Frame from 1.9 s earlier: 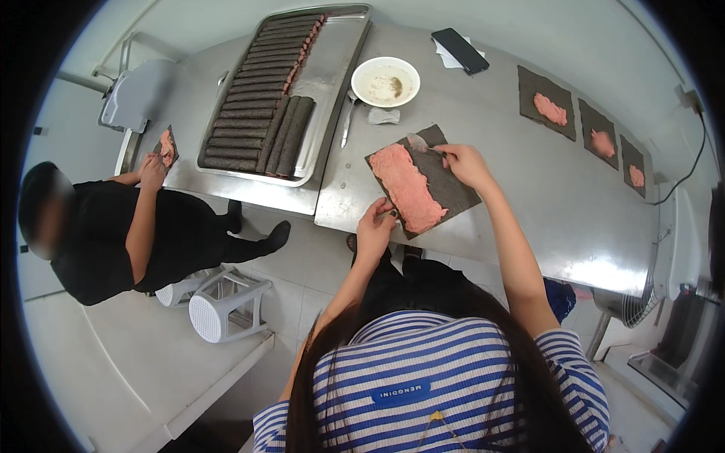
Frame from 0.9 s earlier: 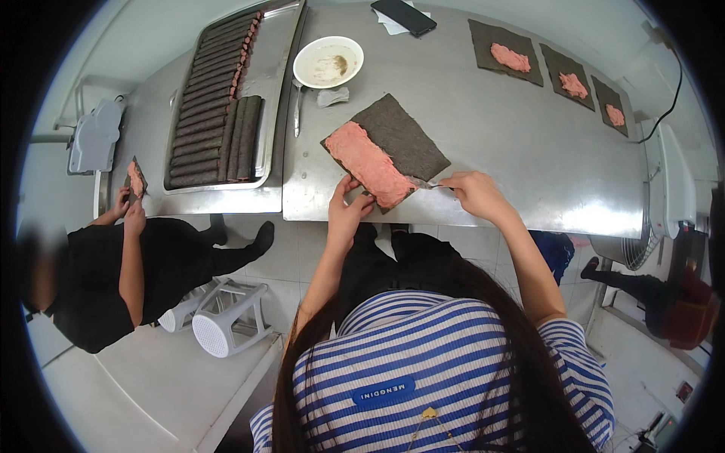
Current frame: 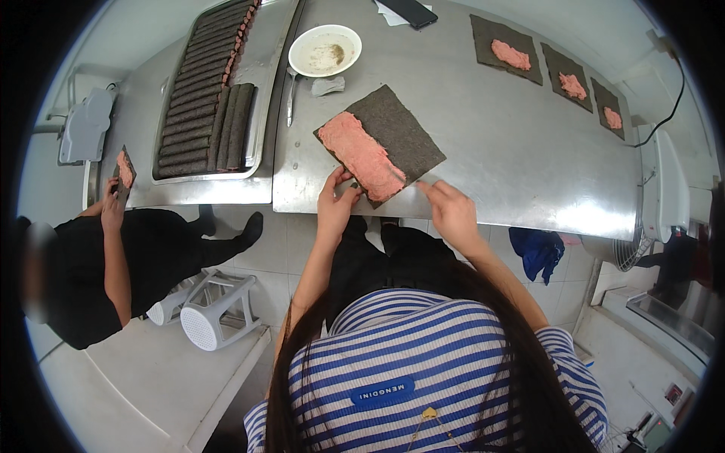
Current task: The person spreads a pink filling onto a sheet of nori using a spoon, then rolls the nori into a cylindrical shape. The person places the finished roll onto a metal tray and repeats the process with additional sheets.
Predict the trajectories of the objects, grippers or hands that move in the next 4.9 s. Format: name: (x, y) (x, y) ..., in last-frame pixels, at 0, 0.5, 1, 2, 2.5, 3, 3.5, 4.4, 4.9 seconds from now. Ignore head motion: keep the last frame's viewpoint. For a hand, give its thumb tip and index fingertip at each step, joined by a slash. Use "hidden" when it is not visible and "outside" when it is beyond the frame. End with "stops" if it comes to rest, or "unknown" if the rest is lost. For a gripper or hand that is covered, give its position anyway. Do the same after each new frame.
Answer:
metal spoon: (415, 183) (393, 166) (383, 158) (366, 123) (355, 125) (358, 137) (357, 162) (379, 189) (392, 182)
left hand: (353, 189)/(343, 168) (348, 187)/(340, 166) (334, 175)/(318, 152) (335, 169)/(319, 147) (335, 168)/(323, 155) (333, 169)/(323, 162) (327, 169)/(319, 162) stops
right hand: (434, 203)/(421, 185) (419, 187)/(405, 168) (405, 178)/(392, 161) (380, 141)/(376, 125) (368, 138)/(362, 125) (374, 153)/(366, 138) (373, 176)/(365, 159) (398, 202)/(388, 184) (414, 202)/(402, 181)

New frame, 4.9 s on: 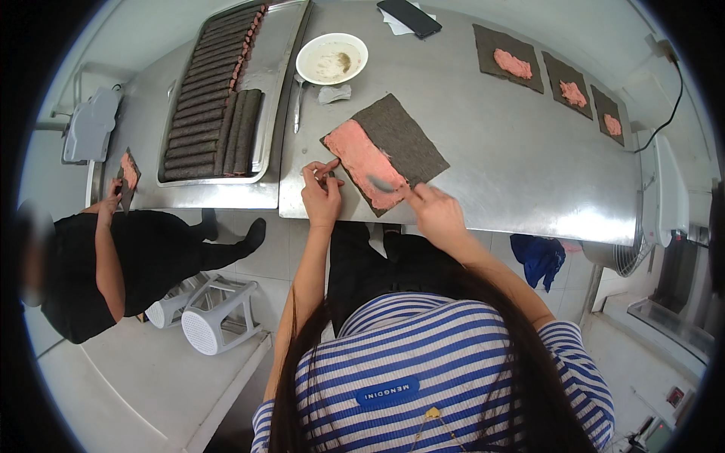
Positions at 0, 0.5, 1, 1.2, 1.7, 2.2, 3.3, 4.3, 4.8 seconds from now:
metal spoon: (397, 189) (408, 189) (412, 197) (389, 217) (361, 137) (387, 178) (400, 207) (417, 192) (395, 170)
left hand: (328, 174)/(322, 167) (327, 176)/(321, 170) (328, 177)/(322, 170) (328, 176)/(322, 169) (327, 176)/(320, 167) (327, 175)/(320, 164) (329, 176)/(320, 165) (338, 178)/(325, 168) (347, 188)/(331, 175)
right hand: (418, 209)/(406, 188) (422, 214)/(416, 191) (426, 222)/(420, 202) (411, 235)/(399, 218) (381, 141)/(368, 133) (407, 174)/(395, 173) (424, 216)/(412, 207) (441, 200)/(428, 189) (420, 176)/(404, 171)

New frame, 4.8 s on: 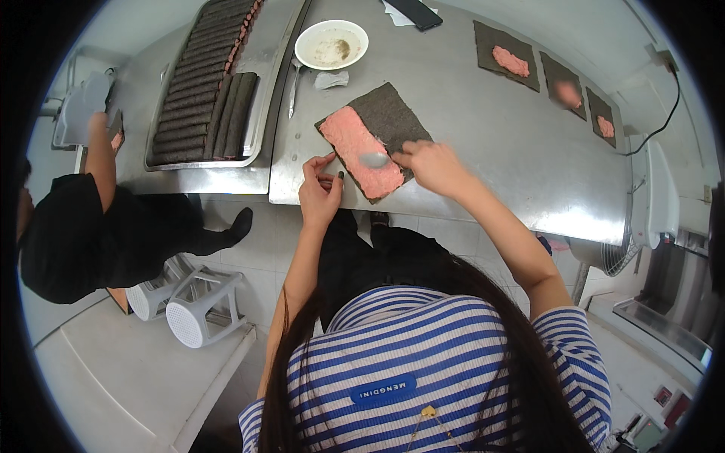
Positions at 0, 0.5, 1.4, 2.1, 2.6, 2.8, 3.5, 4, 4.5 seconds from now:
metal spoon: (389, 159) (379, 119) (390, 204) (385, 148) (379, 135) (378, 146) (401, 183) (363, 126) (346, 109)
right hand: (414, 165)/(398, 160) (403, 123)/(385, 119) (417, 216)/(401, 202) (411, 147)/(393, 144) (408, 130)/(390, 130) (403, 141)/(386, 142) (429, 175)/(409, 174) (387, 124)/(370, 121) (363, 107)/(353, 106)

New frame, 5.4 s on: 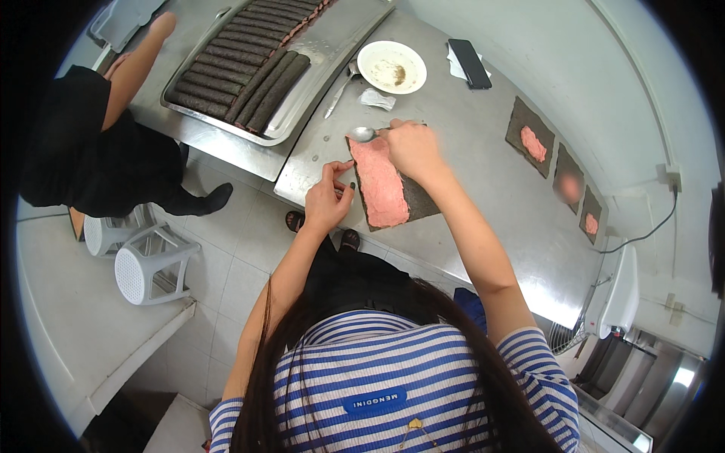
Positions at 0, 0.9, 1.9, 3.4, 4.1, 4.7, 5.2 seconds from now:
metal spoon: (378, 130) (379, 141) (394, 123) (405, 221) (401, 191) (402, 176) (387, 124)
right hand: (393, 142)/(394, 142) (393, 145)/(390, 144) (407, 132)/(409, 132) (421, 233)/(411, 223) (421, 194)/(405, 189) (422, 174)/(409, 171) (406, 126)/(393, 121)

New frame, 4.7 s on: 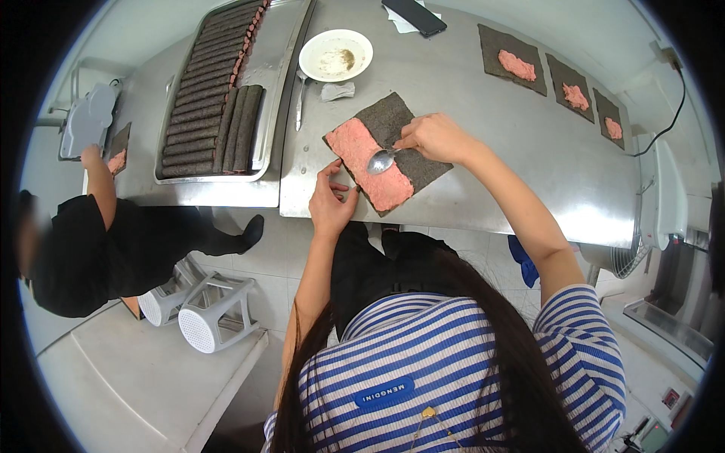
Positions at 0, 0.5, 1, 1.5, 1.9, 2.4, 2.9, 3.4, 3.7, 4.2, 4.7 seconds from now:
metal spoon: (394, 152) (361, 108) (359, 99) (393, 138) (434, 187) (428, 177) (405, 181) (388, 142) (356, 162) (497, 82) (494, 86)
left hand: (355, 190)/(336, 170) (356, 190)/(338, 170) (356, 189)/(337, 171) (353, 189)/(337, 171) (354, 189)/(338, 165) (351, 198)/(335, 178) (355, 200)/(340, 181) (355, 198)/(343, 179) (354, 197)/(345, 178) (353, 186)/(350, 172) (356, 176)/(353, 162)
right hand: (413, 143)/(399, 144) (379, 102)/(365, 103) (380, 98)/(368, 98) (417, 139)/(403, 137) (455, 191)/(441, 186) (449, 186)/(438, 179) (418, 201)/(409, 187) (396, 156)/(392, 145) (380, 163)/(369, 154) (500, 89)/(499, 84) (382, 211)/(386, 203)

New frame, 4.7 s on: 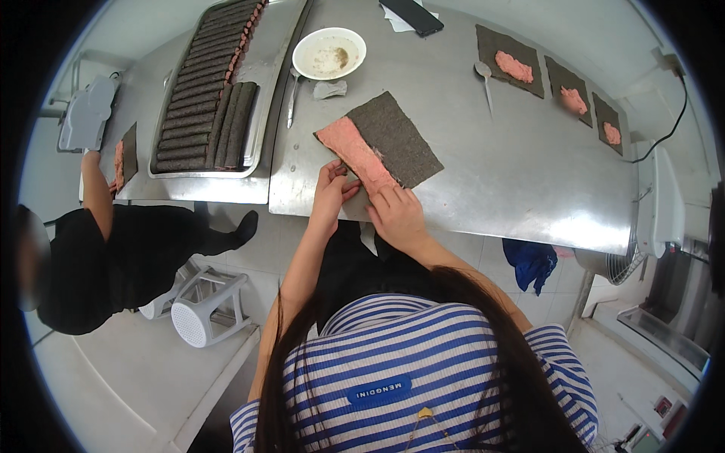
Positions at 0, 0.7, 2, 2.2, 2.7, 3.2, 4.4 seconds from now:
nori sheet with pink filling: (377, 148) (385, 145) (387, 144) (388, 169) stops
left hand: (343, 174)/(342, 161) (364, 163)/(350, 134) (355, 158)/(366, 148) (361, 194)/(371, 180) (350, 191)/(360, 176) (349, 193)/(353, 179) (344, 190)/(350, 171)
right hand: (369, 211)/(373, 202) (399, 188)/(403, 182) (384, 176)/(382, 158) (395, 201)/(390, 187) (405, 202)/(405, 190) (428, 203)/(426, 196) (408, 199)/(405, 187)

